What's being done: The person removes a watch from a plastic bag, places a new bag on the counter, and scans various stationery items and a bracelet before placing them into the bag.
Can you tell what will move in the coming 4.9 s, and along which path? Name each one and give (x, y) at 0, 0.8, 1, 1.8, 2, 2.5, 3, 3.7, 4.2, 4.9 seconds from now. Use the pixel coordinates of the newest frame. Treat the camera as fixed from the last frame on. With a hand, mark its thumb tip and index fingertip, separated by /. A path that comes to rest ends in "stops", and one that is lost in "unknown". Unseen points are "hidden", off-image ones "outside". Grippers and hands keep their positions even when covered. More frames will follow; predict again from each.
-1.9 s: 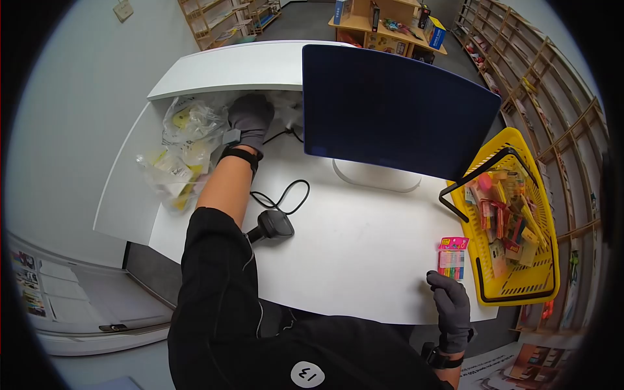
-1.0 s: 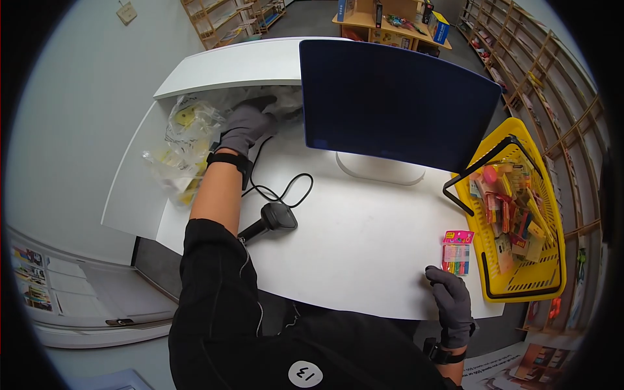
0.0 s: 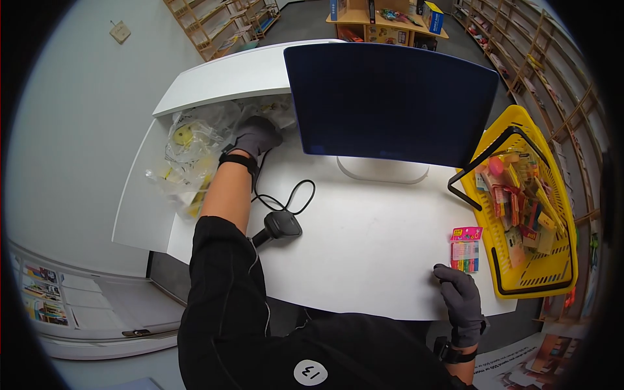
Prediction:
light blue watch in clear sleeve: hidden hidden hidden (275, 134) (272, 159) (333, 231) (380, 260) (378, 253) (378, 246) (353, 168)
clear smiley-face plastic bag: (270, 115) (270, 123) (271, 128) (270, 129) (294, 178) stops
left hand: (274, 137)/(268, 132) (272, 141)/(264, 143) (273, 143)/(264, 145) (260, 146)/(255, 143) (253, 173)/(257, 172) (312, 265)/(323, 250) (364, 286)/(372, 272) (364, 278)/(369, 264) (366, 270)/(369, 261) (356, 184)/(352, 187)
right hand: (444, 287)/(439, 272) (439, 287)/(435, 272) (439, 288)/(434, 274) (441, 293)/(436, 278) (438, 298)/(432, 282) (408, 308)/(399, 293) (414, 307)/(405, 292) (417, 304)/(410, 289) (417, 302)/(410, 287) (430, 304)/(423, 289)

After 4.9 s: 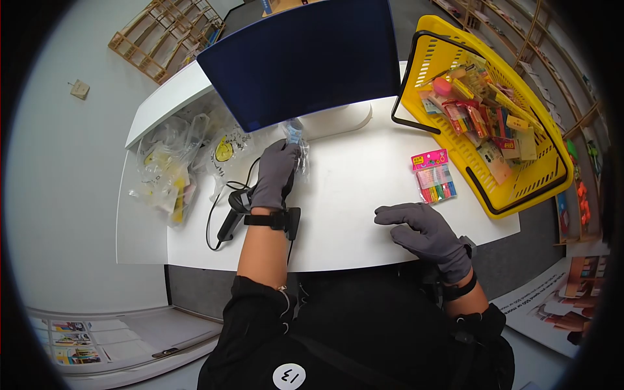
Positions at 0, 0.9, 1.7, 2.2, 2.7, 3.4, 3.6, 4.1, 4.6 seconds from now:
light blue watch in clear sleeve: (293, 132) (279, 134) stops
clear smiley-face plastic bag: (227, 148) (227, 148) (186, 151) (319, 207) (333, 191) (346, 161) (340, 197) (344, 190) (331, 196)
left hand: (296, 143)/(298, 149) (248, 146)/(235, 142) (173, 167)/(173, 167) (290, 222)/(296, 208) (316, 221)/(254, 173) (244, 204)/(243, 191) (285, 217)/(286, 211) (308, 224)/(317, 212) (276, 229)/(293, 209)
right hand: (396, 235)/(381, 219) (392, 234)/(378, 220) (396, 234)/(382, 221) (389, 203)/(382, 182) (390, 220)/(380, 203) (412, 198)/(406, 176) (414, 194)/(407, 182) (379, 267)/(346, 242) (377, 212)/(375, 184)

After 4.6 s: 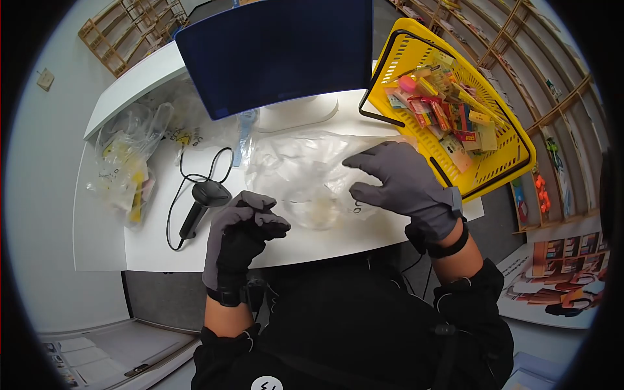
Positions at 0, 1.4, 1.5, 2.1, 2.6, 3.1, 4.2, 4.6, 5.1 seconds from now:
clear smiley-face plastic bag: (307, 180) (316, 178) (319, 178) (317, 184) (319, 175) (333, 174) (313, 167) (320, 175) (309, 163)
left hand: (252, 216)/(269, 194) (261, 198)/(270, 194) (254, 193)/(263, 187) (234, 176)/(252, 164) (313, 202)/(319, 181) (313, 216)/(312, 198) (309, 197)/(312, 184) (306, 203)/(295, 175) (278, 199)/(271, 171)
right hand: (355, 194)/(350, 168) (369, 164)/(367, 153) (370, 170)/(365, 167) (379, 169)/(377, 148) (374, 149)/(362, 142) (370, 168)/(371, 145) (339, 178)/(330, 150) (353, 219)/(344, 172) (377, 181)/(380, 137)

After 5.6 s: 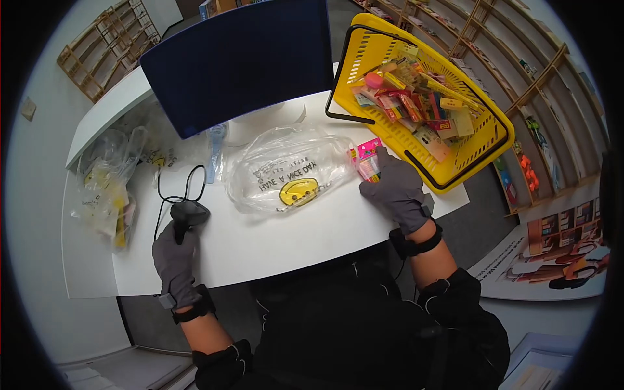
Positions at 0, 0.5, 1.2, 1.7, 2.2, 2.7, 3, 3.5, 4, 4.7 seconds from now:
black corded barcode scanner: (188, 215) (180, 235) (295, 267) (314, 256) (233, 246) (219, 246) (217, 246) (218, 245) stops
colorful clay pack with pink header: (368, 161) (390, 191) (363, 219) (357, 215) (353, 221) (272, 188) (267, 164) (292, 166) stops
left hand: (191, 232)/(181, 225) (195, 253)/(189, 249) (304, 282)/(298, 264) (321, 271)/(315, 250) (244, 264)/(236, 257) (223, 260)/(216, 255) (222, 261)/(215, 257) (222, 263)/(216, 257) (223, 261)/(218, 251) (224, 260)/(218, 252)
right hand: (366, 185)/(383, 145) (387, 207)/(394, 167) (379, 222)/(337, 207) (376, 226)/(335, 209) (374, 240)/(340, 211) (291, 207)/(278, 169) (278, 185)/(275, 148) (318, 200)/(315, 155) (394, 116)/(399, 103) (416, 109)/(421, 101)

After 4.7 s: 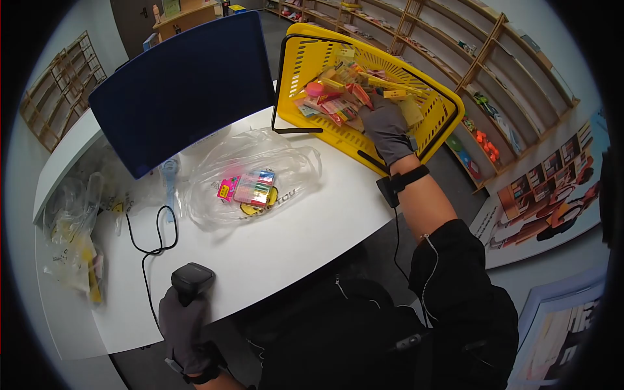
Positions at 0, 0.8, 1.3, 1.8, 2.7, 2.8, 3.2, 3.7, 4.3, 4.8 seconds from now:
black corded barcode scanner: (192, 281) (193, 281) (192, 282) (193, 278) (281, 274) (279, 274) (223, 276) (206, 279) stops
colorful clay pack with pink header: (361, 96) (295, 219) (302, 215) (303, 216) (300, 216) (300, 215) (294, 221) (280, 182) (235, 176) (239, 175)
left hand: (199, 297)/(191, 290) (202, 296)/(192, 292) (203, 300)/(191, 291) (201, 296)/(191, 290) (278, 293)/(271, 274) (278, 294)/(268, 276) (231, 295)/(222, 284) (211, 297)/(201, 290) (211, 299)/(200, 293) (209, 298)/(197, 285)
right hand: (361, 107)/(365, 99) (308, 226)/(297, 215) (314, 226)/(301, 212) (310, 236)/(303, 218) (309, 237)/(300, 219) (309, 237)/(300, 218) (307, 228)/(298, 216) (292, 198)/(275, 173) (259, 194)/(245, 172) (335, 191)/(324, 174)

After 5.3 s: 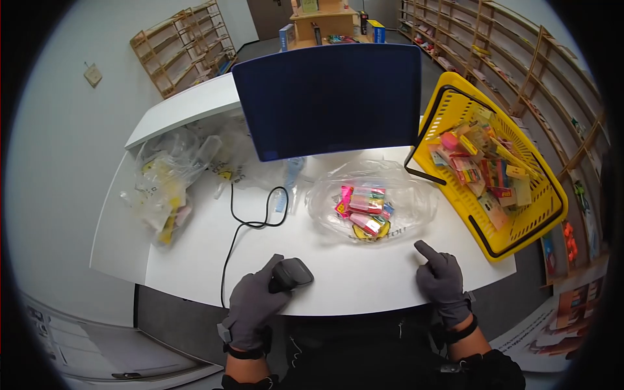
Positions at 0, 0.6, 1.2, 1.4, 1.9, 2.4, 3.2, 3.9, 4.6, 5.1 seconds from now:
colorful clay pack with pink header: hidden hidden hidden hidden hidden hidden hidden hidden (470, 163) (410, 257)
left hand: (285, 293)/(277, 258) (288, 293)/(282, 258) (288, 294)/(282, 259) (288, 294)/(282, 259) (289, 293)/(285, 259) (290, 292)/(284, 258) (290, 293)/(288, 262) (286, 296)/(287, 272) (289, 293)/(288, 271) (295, 293)/(291, 263)
right hand: (426, 270)/(420, 244) (430, 268)/(423, 238) (434, 266)/(425, 240) (435, 266)/(425, 240) (436, 264)/(424, 241) (437, 265)/(424, 241) (435, 266)/(423, 242) (470, 198)/(482, 180) (467, 176)/(477, 169) (423, 262)/(416, 245)

